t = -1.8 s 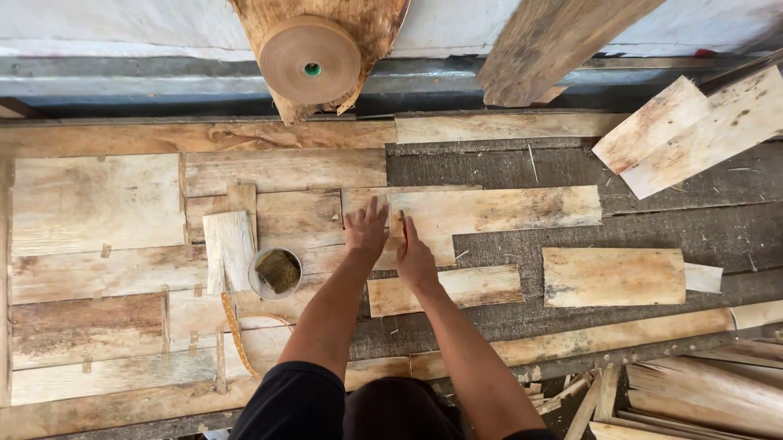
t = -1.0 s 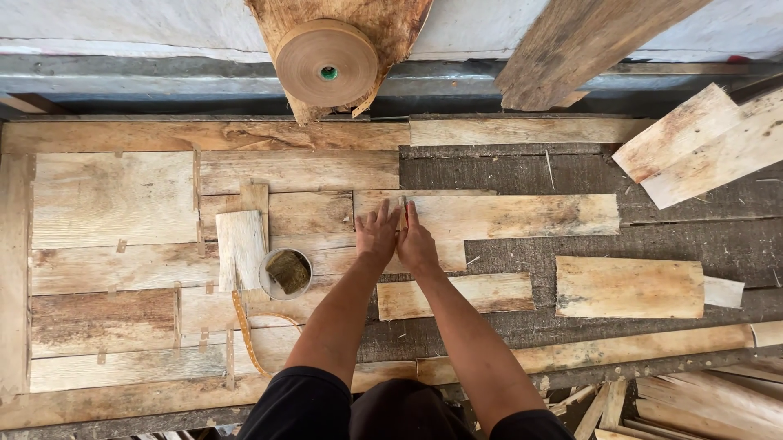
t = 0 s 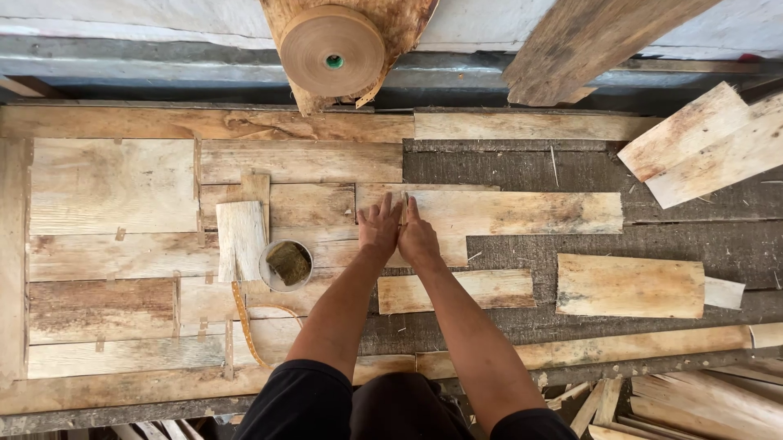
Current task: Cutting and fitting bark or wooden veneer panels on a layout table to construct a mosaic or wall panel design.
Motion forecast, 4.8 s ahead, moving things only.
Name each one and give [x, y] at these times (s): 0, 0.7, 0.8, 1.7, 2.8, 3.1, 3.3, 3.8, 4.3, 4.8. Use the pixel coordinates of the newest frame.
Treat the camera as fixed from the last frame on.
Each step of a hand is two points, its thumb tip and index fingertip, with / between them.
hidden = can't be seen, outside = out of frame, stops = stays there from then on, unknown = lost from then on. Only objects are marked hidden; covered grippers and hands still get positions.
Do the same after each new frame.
red utility knife: [407, 208] [405, 231] [408, 232] [418, 246] [408, 215] [407, 232] [409, 238] [410, 251] [413, 252] [416, 260]
left hand: [401, 228]/[399, 199] [396, 230]/[400, 199] [396, 234]/[400, 200] [402, 234]/[401, 201] [401, 234]/[401, 201] [403, 235]/[401, 202] [401, 234]/[401, 201] [402, 236]/[401, 202] [402, 242]/[402, 204] [411, 236]/[401, 227]
right hand: [404, 224]/[417, 196] [403, 244]/[414, 217] [404, 248]/[417, 220] [415, 266]/[427, 237] [403, 231]/[418, 202] [404, 245]/[417, 221] [403, 257]/[416, 227] [404, 272]/[418, 241] [409, 275]/[422, 245] [413, 281]/[424, 251]

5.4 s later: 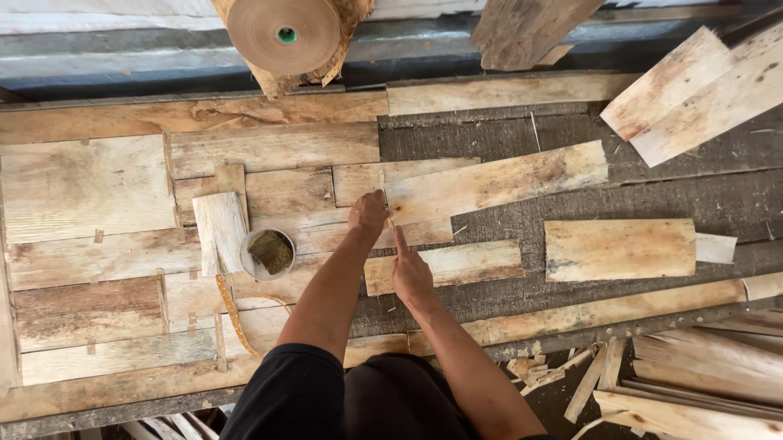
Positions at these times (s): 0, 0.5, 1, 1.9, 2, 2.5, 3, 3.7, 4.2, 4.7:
red utility knife: [395, 236] [398, 236] [398, 233] [398, 241] [399, 242] [402, 241] [401, 243] [403, 246] stops

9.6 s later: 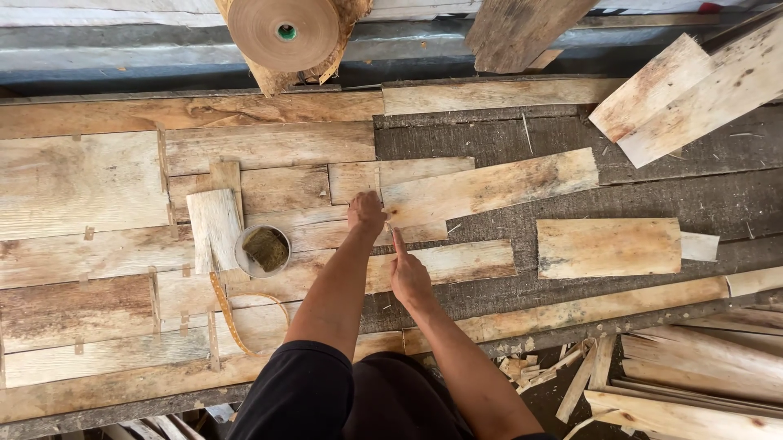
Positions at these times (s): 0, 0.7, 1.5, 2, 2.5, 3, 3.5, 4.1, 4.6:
red utility knife: [395, 238] [395, 239] [397, 251] [415, 219] [423, 198] [433, 211] stops
left hand: [390, 217]/[376, 204] [390, 216]/[377, 203] [387, 216]/[376, 203] [372, 201]/[372, 198] [380, 186]/[380, 168] [373, 201]/[378, 191] [364, 198]/[366, 194] [354, 234]/[352, 231] [355, 227]/[355, 223]
right hand: [393, 260]/[402, 228] [395, 260]/[401, 226] [396, 272]/[402, 240] [416, 232]/[420, 225] [425, 206]/[431, 194] [404, 207]/[409, 190] [379, 236]/[378, 217] [370, 231]/[372, 226] [387, 218]/[385, 215]

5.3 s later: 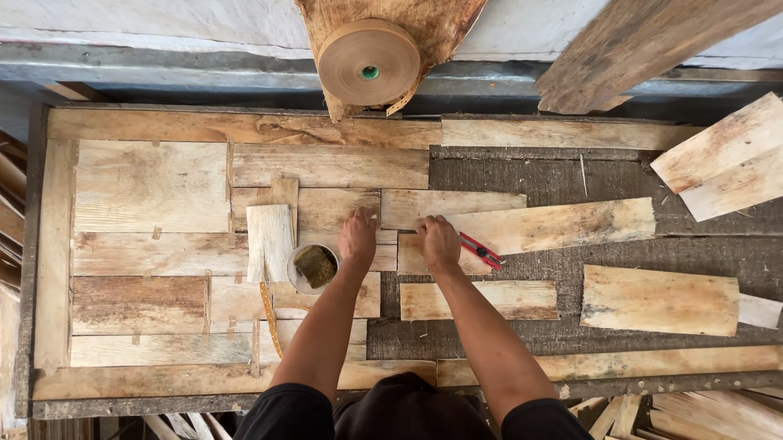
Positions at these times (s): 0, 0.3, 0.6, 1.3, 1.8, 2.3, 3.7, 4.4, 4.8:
red utility knife: [476, 249] [476, 249] [476, 249] [476, 249] [476, 249] [476, 249] [466, 264] [484, 236] [490, 219]
long veneer strip with knot: [543, 227] [543, 227] [543, 227] [543, 227] [543, 227] [543, 227] [542, 247] stops
left hand: [374, 221]/[369, 217] [367, 216]/[364, 218] [368, 214]/[366, 218] [378, 215]/[371, 218] [417, 285]/[408, 281] [468, 371]/[465, 370] [441, 295]/[438, 281] [447, 286]/[430, 258] [450, 277]/[433, 252]
right hand: [421, 230]/[421, 227] [421, 228]/[424, 227] [425, 228]/[427, 224] [421, 232]/[425, 227] [419, 288]/[411, 288] [450, 336]/[443, 343] [478, 288]/[483, 259] [491, 246]/[495, 226] [491, 226]/[501, 218]

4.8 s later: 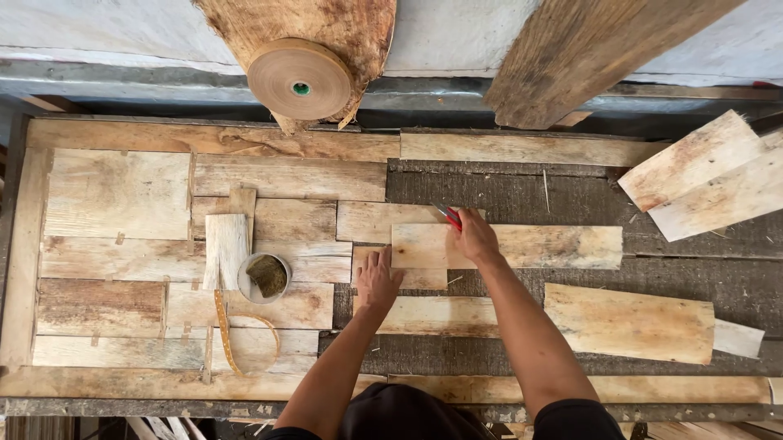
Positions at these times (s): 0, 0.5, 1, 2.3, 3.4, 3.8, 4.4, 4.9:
red utility knife: [451, 219] [455, 166] [446, 158] [468, 207] [455, 207] [456, 206] [464, 207] [465, 229]
long veneer strip with knot: [507, 246] [510, 203] [504, 190] [498, 192] [498, 187] stops
left hand: [403, 273]/[387, 248] [404, 232]/[393, 207] [405, 227]/[391, 202] [406, 230]/[391, 203] [407, 230]/[394, 202] [407, 229]/[393, 201] [408, 235]/[395, 203] [400, 245]/[387, 221]
right hand: [447, 224]/[458, 218] [452, 172]/[461, 172] [444, 162]/[454, 160] [467, 214]/[474, 198] [457, 207]/[461, 190] [457, 211]/[463, 191] [465, 210]/[468, 192] [465, 233]/[468, 219]

